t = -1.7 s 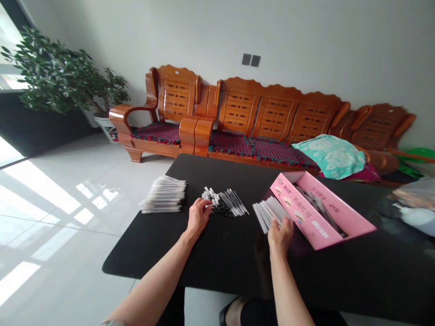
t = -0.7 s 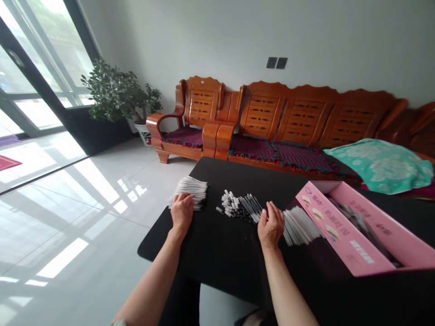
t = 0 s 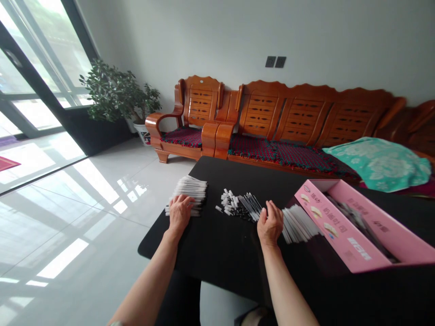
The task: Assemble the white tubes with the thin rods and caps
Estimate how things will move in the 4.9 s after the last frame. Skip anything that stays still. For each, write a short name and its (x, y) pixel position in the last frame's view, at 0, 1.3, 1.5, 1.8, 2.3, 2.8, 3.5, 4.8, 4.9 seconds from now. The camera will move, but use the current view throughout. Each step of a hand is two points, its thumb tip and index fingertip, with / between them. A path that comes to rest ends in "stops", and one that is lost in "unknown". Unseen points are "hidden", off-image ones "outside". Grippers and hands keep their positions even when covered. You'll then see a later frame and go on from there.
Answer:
white pen tube: (182, 214) (217, 201) (227, 202) (235, 198) (230, 200) stops
left hand: (191, 204)/(194, 202) (232, 205)/(233, 207) (239, 208)/(242, 210) (232, 200)/(231, 203) stops
right hand: (265, 209)/(266, 201) (245, 213)/(241, 204) (244, 213)/(240, 208) (250, 212)/(246, 206) (245, 213)/(241, 210) (244, 214)/(240, 211) (243, 214)/(242, 214) stops

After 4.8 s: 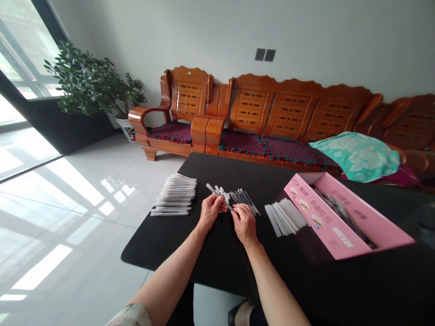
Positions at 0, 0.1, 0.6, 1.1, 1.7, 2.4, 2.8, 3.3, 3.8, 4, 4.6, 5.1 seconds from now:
white pen tube: (221, 197) (221, 197) (220, 197) (215, 194) (206, 191) (227, 206) (231, 213) (231, 215) (229, 211) (231, 214) (238, 213) (273, 217)
left hand: (224, 196)/(224, 200) (224, 196)/(225, 200) (222, 195)/(223, 199) (220, 194)/(221, 198) (211, 191)/(213, 192) (220, 195)/(224, 197) (227, 201)/(230, 204) (225, 200)/(227, 203) (223, 197)/(225, 200) (225, 200)/(227, 203) (217, 194)/(220, 197) (222, 203)/(218, 204)
right hand: (234, 211)/(231, 212) (235, 210)/(232, 212) (235, 211)/(233, 213) (236, 209)/(235, 205) (256, 210)/(253, 212) (233, 213)/(229, 211) (235, 213)/(226, 218) (233, 213)/(223, 217) (229, 213)/(224, 212) (233, 212)/(223, 216) (235, 212)/(230, 213) (270, 212)/(270, 215)

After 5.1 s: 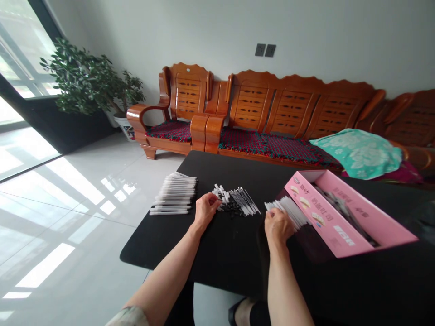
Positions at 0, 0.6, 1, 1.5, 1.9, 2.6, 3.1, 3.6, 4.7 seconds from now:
white pen tube: (168, 213) (168, 213) (168, 213) (166, 215) (184, 220) (228, 193) (220, 199) stops
small white cap: (217, 201) (219, 201) (212, 201) (208, 205) (208, 205) hidden hidden hidden hidden
left hand: (222, 201)/(218, 202) (221, 203)/(222, 200) (212, 204)/(215, 200) (183, 215)/(185, 214) (202, 216)/(206, 217) (227, 199)/(227, 198) (221, 194)/(224, 199) stops
right hand: (270, 211)/(270, 213) (270, 212)/(268, 211) (268, 209)/(267, 210) (268, 209)/(267, 210) (262, 206)/(260, 206) (241, 210)/(237, 209) (235, 211)/(232, 213) (235, 211)/(233, 213) (234, 211)/(233, 210)

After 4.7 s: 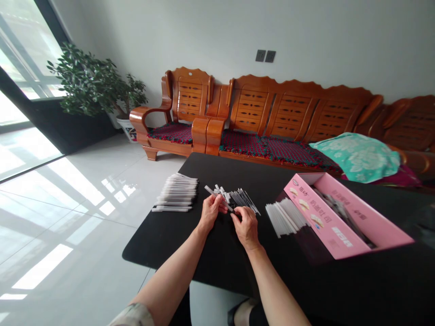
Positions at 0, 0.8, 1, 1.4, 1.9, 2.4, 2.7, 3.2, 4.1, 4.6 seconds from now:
white pen tube: (220, 199) (218, 197) (209, 195) (211, 195) (203, 195) (227, 206) (227, 208) (232, 215) (235, 216) (276, 213)
left hand: (222, 195)/(223, 200) (220, 194)/(222, 199) (214, 191)/(216, 196) (216, 191)/(218, 196) (203, 189)/(208, 191) (228, 201)/(229, 201) (218, 194)/(224, 194) (229, 202)/(234, 208) (217, 193)/(221, 196) (220, 199)/(219, 199)
right hand: (234, 212)/(234, 211) (235, 213)/(235, 215) (244, 211)/(243, 213) (238, 211)/(237, 211) (249, 209)/(246, 210) (241, 210)/(240, 201) (233, 215)/(229, 213) (234, 212)/(230, 221) (234, 213)/(232, 220) (275, 209)/(274, 206)

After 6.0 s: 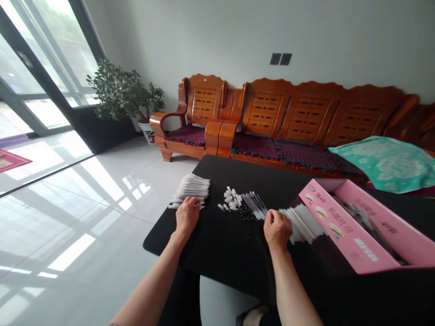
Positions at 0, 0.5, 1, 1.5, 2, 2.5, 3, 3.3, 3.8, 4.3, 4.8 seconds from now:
white pen tube: (185, 207) (185, 216) (235, 209) (231, 201) stops
left hand: (199, 204)/(201, 204) (199, 214)/(200, 216) (245, 211)/(250, 211) (232, 197)/(235, 202) stops
right hand: (270, 213)/(268, 212) (271, 213)/(269, 212) (248, 215)/(245, 215) (246, 216)/(244, 212) (246, 215)/(243, 217) (245, 215)/(244, 216) (245, 216)/(243, 217) (244, 216)/(243, 216) (244, 215)/(244, 217) (244, 215)/(243, 214) (245, 215)/(244, 218)

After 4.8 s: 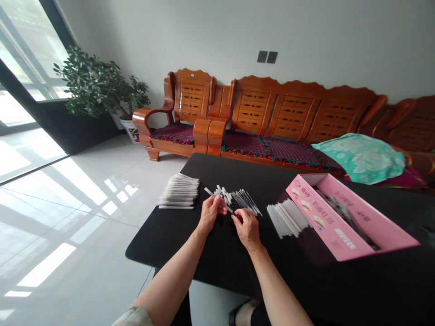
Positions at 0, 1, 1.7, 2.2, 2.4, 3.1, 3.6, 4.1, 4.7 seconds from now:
white pen tube: (220, 200) (209, 196) (223, 207) (232, 218) (235, 219) (234, 221) (242, 216) (281, 214) (277, 214)
small white cap: hidden hidden hidden hidden hidden (225, 204) (216, 197) (219, 203) (218, 203)
left hand: (220, 196)/(224, 202) (212, 192)/(216, 196) (231, 205)/(234, 212) (228, 202)/(234, 206) (231, 205)/(237, 204) (227, 201)/(231, 208) (215, 193)/(220, 198) (223, 204)/(221, 204) (221, 206)/(220, 202)
right hand: (234, 214)/(234, 216) (241, 212)/(238, 213) (235, 214)/(235, 201) (235, 215)/(226, 219) (237, 215)/(231, 224) (233, 214)/(226, 222) (239, 212)/(235, 211) (280, 212)/(279, 209) (275, 213)/(273, 209)

